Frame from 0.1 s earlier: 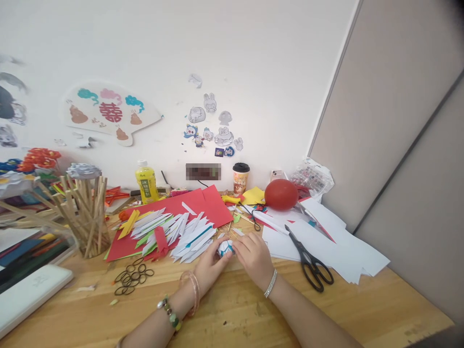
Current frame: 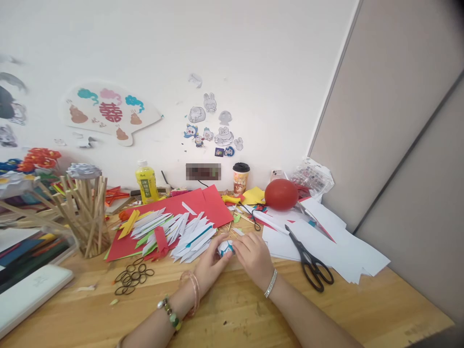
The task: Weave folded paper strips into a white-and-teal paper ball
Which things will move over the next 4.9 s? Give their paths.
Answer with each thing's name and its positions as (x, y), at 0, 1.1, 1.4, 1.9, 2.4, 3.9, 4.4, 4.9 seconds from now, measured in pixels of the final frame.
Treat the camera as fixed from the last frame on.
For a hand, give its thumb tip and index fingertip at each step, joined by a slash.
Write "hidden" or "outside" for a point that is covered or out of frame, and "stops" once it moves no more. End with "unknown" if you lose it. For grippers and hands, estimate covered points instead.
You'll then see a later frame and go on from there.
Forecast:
left hand: (231, 251)/(230, 238) (231, 254)/(233, 245) (232, 253)/(231, 243) (232, 253)/(231, 244) (232, 253)/(231, 244) (233, 255)/(232, 246) stops

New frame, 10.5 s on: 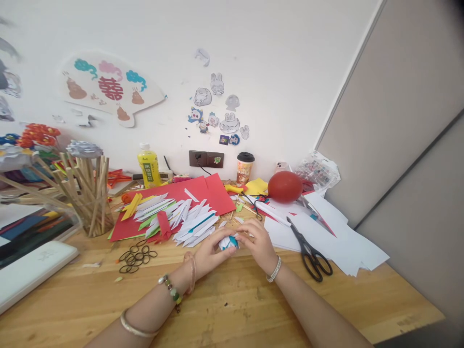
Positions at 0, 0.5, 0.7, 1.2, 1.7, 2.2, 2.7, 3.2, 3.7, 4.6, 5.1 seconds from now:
left hand: (235, 248)/(238, 235) (234, 244)/(235, 234) (230, 238)/(230, 230) (229, 237)/(231, 232) (230, 238)/(232, 231) (231, 240)/(232, 237) (232, 241)/(233, 237) (233, 241)/(234, 236) stops
right hand: (236, 234)/(236, 233) (238, 234)/(236, 234) (244, 227)/(240, 228) (231, 241)/(236, 240) (234, 238)/(234, 240) (236, 236)/(236, 240) (237, 238)/(232, 239) (238, 236)/(235, 238) stops

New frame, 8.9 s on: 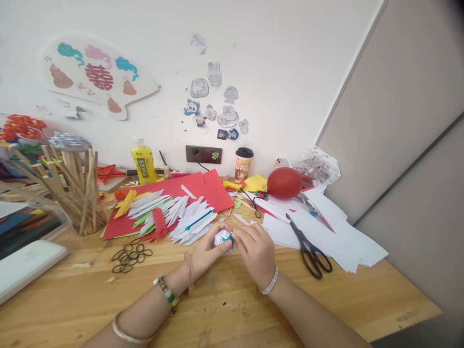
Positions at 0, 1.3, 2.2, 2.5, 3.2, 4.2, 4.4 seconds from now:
left hand: (231, 240)/(230, 232) (230, 243)/(231, 234) (227, 228)/(228, 237) (229, 230)/(229, 240) (227, 230)/(229, 236) (224, 225)/(230, 224) (222, 225)/(230, 225)
right hand: (237, 235)/(232, 233) (236, 234)/(232, 236) (235, 235)/(232, 245) (231, 236)/(231, 243) (229, 237)/(229, 242) (231, 234)/(233, 239) (231, 235)/(234, 240)

